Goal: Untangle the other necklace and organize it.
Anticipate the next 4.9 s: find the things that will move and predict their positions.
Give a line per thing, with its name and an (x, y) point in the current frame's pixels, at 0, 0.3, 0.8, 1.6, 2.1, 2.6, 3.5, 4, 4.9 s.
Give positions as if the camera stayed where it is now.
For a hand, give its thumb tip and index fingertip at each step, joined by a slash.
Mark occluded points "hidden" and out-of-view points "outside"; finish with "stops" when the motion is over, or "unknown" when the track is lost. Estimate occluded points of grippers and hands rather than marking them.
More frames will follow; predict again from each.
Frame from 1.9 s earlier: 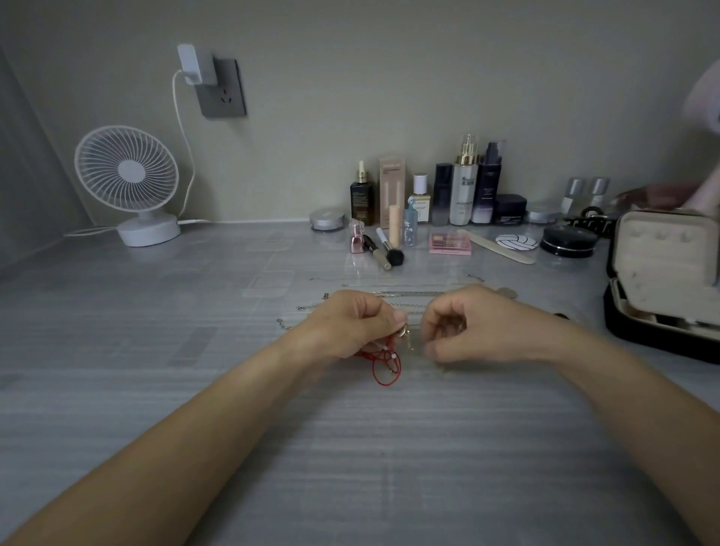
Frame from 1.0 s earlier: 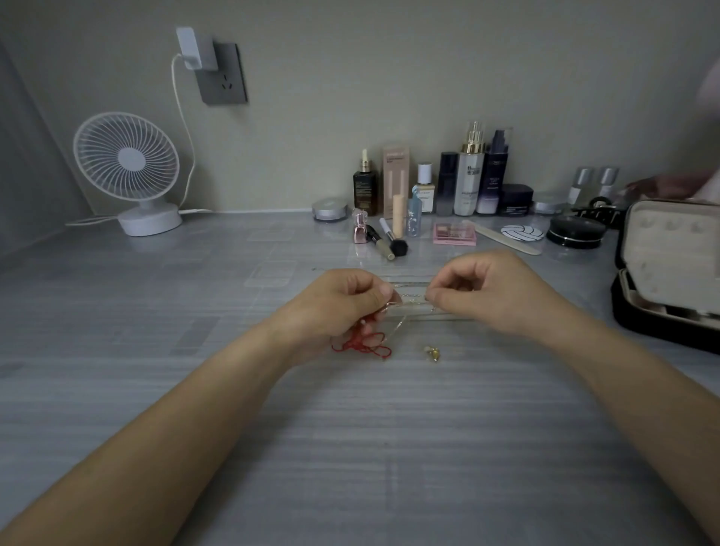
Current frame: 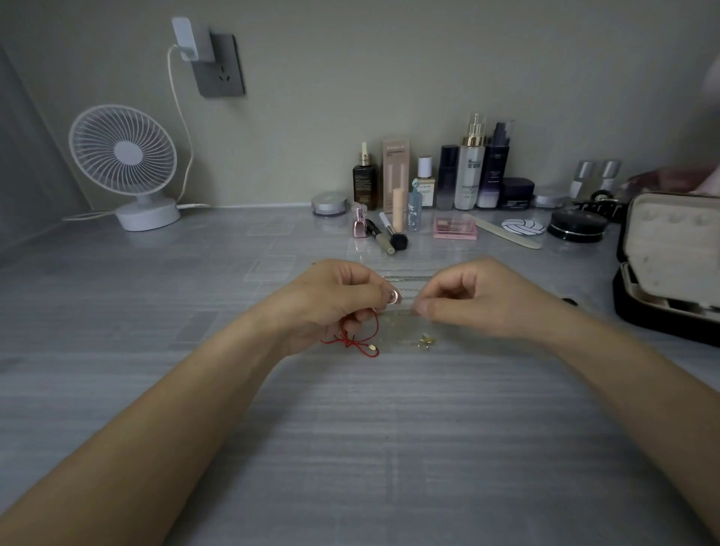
thin gold necklace with charms: (405, 312) (404, 314) (406, 314) (406, 314) (404, 318) (410, 318) (421, 315) (419, 299) (434, 333)
red cord bracelet: (354, 338) (356, 337) (355, 336) (354, 337) (351, 337) (354, 339) (368, 345) stops
left hand: (386, 300)/(394, 303) (390, 303)/(395, 300) (390, 303)/(395, 301) (397, 301)/(391, 281) (392, 300)/(384, 282) (395, 308)/(392, 287) (420, 292)/(426, 299) (395, 274)/(402, 283) (428, 315)/(430, 313)
right hand: (409, 310)/(406, 311) (389, 313)/(394, 314) (402, 298)/(394, 293) (398, 294)/(399, 301) (404, 300)/(406, 307) (410, 284)/(413, 294) (421, 262)/(420, 287) (417, 257)/(429, 281) (415, 270)/(405, 274)

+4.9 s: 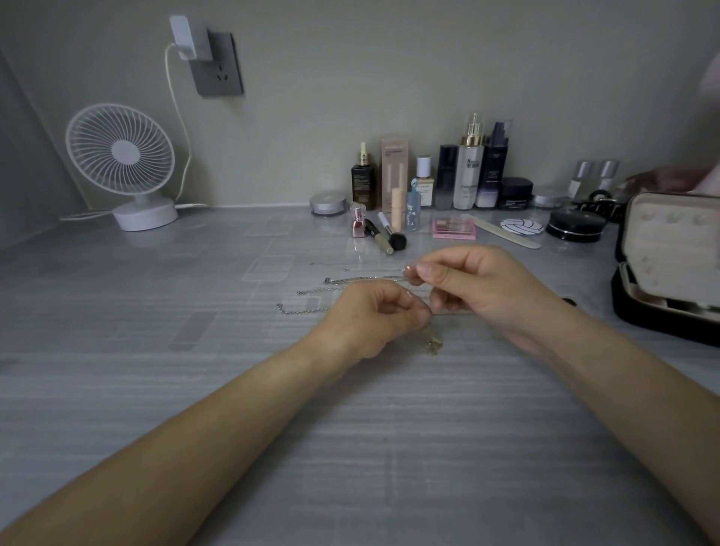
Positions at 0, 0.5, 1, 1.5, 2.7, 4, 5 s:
thin gold necklace with charms: (433, 333) (417, 331) (416, 328) (427, 310) (449, 310) (441, 310) (428, 316)
left hand: (427, 315)/(429, 313) (418, 299)/(407, 280) (413, 303)/(409, 276) (389, 296)/(402, 281) (459, 292)/(452, 293) (431, 308)/(433, 304) (423, 276)/(427, 287)
right hand: (414, 271)/(404, 275) (405, 310)/(408, 307) (417, 307)/(417, 307) (428, 292)/(431, 295) (455, 294)/(450, 294) (449, 295)/(447, 294) (449, 296)/(446, 297)

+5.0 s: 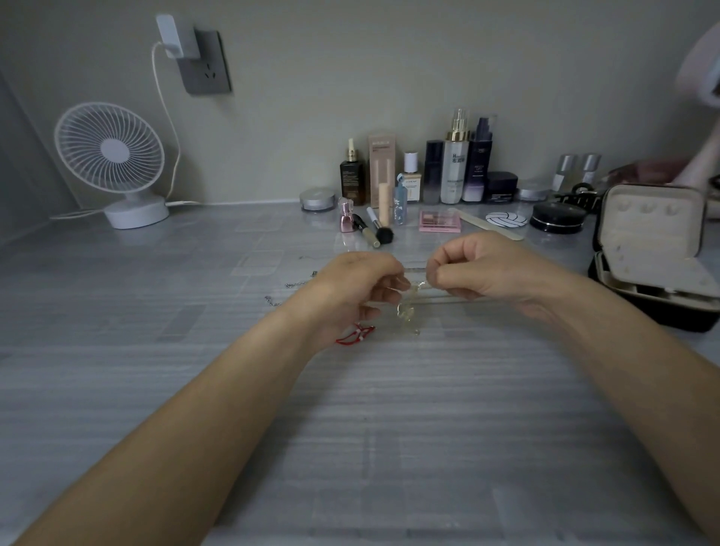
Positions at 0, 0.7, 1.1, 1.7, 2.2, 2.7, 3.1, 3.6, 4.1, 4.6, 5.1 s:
thin gold necklace with charms: (408, 304) (433, 304) (410, 293) (417, 279) (427, 283) (418, 283) (415, 270) (422, 261) (433, 309) (435, 299) (444, 298)
left hand: (403, 265)/(407, 276) (391, 237)/(383, 266) (402, 241)/(395, 269) (399, 242)/(395, 262) (436, 292)/(437, 300) (417, 280)/(428, 293) (405, 269)/(406, 270) (398, 261)/(394, 266) (415, 285)/(412, 297) (408, 274)/(412, 290) (415, 300)/(406, 290)
right hand: (429, 284)/(424, 285) (424, 273)/(420, 265) (420, 251)/(431, 256) (417, 252)/(430, 261) (415, 257)/(409, 258) (417, 266)/(413, 264) (425, 268)/(417, 256) (439, 260)/(433, 250) (444, 315)/(434, 310) (448, 303)/(445, 301) (457, 285)/(452, 287)

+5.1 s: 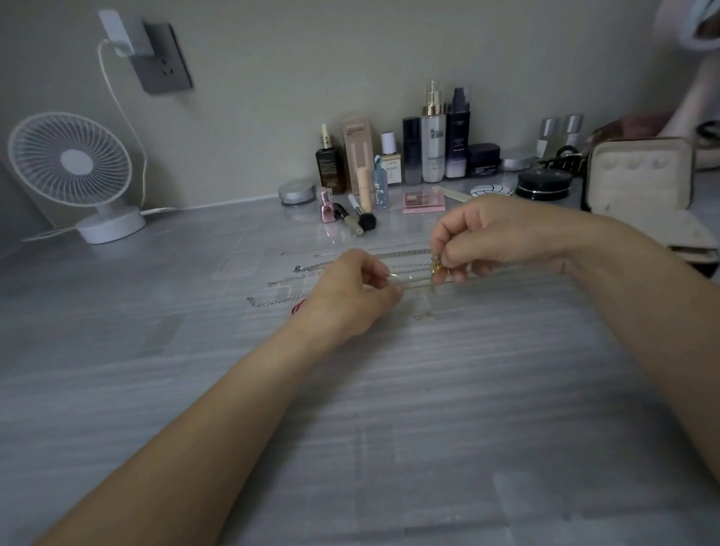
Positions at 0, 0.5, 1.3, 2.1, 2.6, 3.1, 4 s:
thin gold necklace with charms: (430, 279) (430, 269) (421, 307) (415, 306) (411, 295) (415, 285) (417, 296)
left hand: (400, 284)/(390, 276) (435, 276)/(432, 281) (412, 282)/(411, 295) (405, 277)/(407, 287) (401, 280)/(403, 285) (399, 285)/(400, 286) (408, 277)/(411, 279)
right hand: (441, 265)/(435, 267) (434, 254)/(428, 258) (412, 302)/(413, 292) (402, 291)/(403, 290) (409, 277)/(406, 279) (419, 268)/(417, 270) (417, 283)/(415, 280)

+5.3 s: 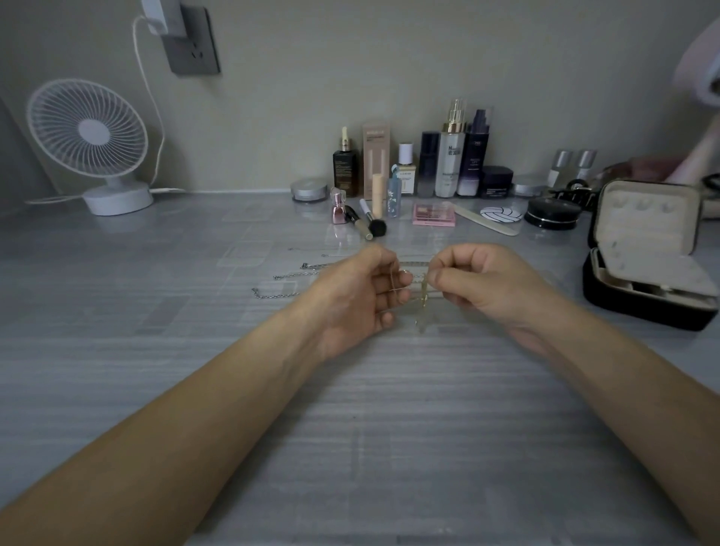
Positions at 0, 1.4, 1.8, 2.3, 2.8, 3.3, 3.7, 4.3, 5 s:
thin gold necklace with charms: (422, 293) (426, 293) (421, 296) (415, 299) (430, 283) (433, 285) (442, 280) (450, 285) (452, 285)
left hand: (399, 260)/(399, 270) (423, 292)/(428, 283) (418, 280)/(415, 279) (411, 260)/(409, 277) (396, 240)/(401, 250) (419, 281)/(419, 283) (406, 273)/(432, 268) (405, 283)/(435, 257) (432, 258)/(415, 286)
right hand: (422, 278)/(424, 278) (423, 283)/(425, 283) (422, 289)/(424, 288) (418, 293)/(422, 291) (430, 283)/(436, 278) (431, 277)/(439, 273) (443, 277)/(449, 270) (450, 275)/(458, 271) (450, 277)/(458, 271)

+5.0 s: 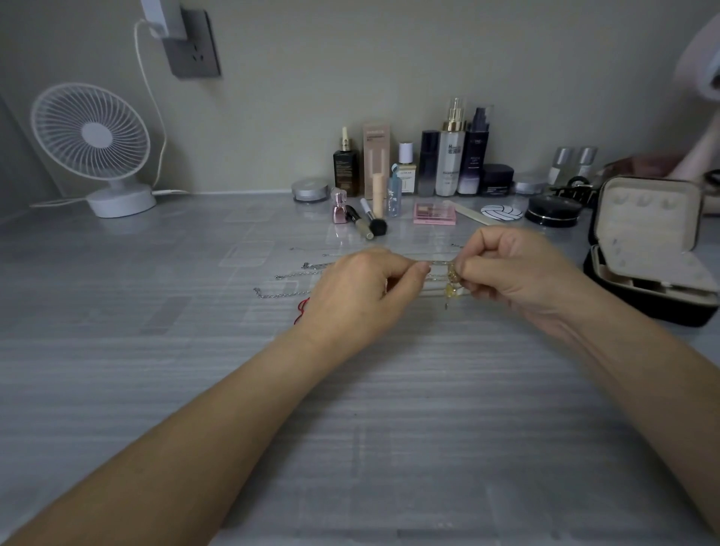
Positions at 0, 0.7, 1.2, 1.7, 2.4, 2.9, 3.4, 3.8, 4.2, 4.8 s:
thin gold necklace with charms: (451, 283) (452, 283) (416, 269) (418, 278) (424, 292) (421, 287) (418, 283) (410, 294) (423, 284) (425, 308)
left hand: (431, 257)/(415, 284) (419, 275)/(432, 274) (405, 255)/(424, 242) (413, 265)/(438, 260) (396, 244)/(427, 272) (438, 289)/(429, 284) (414, 279)/(420, 280) (406, 271)/(416, 276) (427, 299)/(440, 292) (428, 293)/(427, 296)
right hand: (450, 275)/(458, 269) (449, 277)/(455, 272) (437, 280)/(439, 261) (409, 274)/(404, 269) (428, 254)/(419, 264) (430, 248)/(419, 255) (430, 252)/(431, 257) (410, 285)/(410, 283) (427, 252)/(432, 252) (434, 292)/(440, 299)

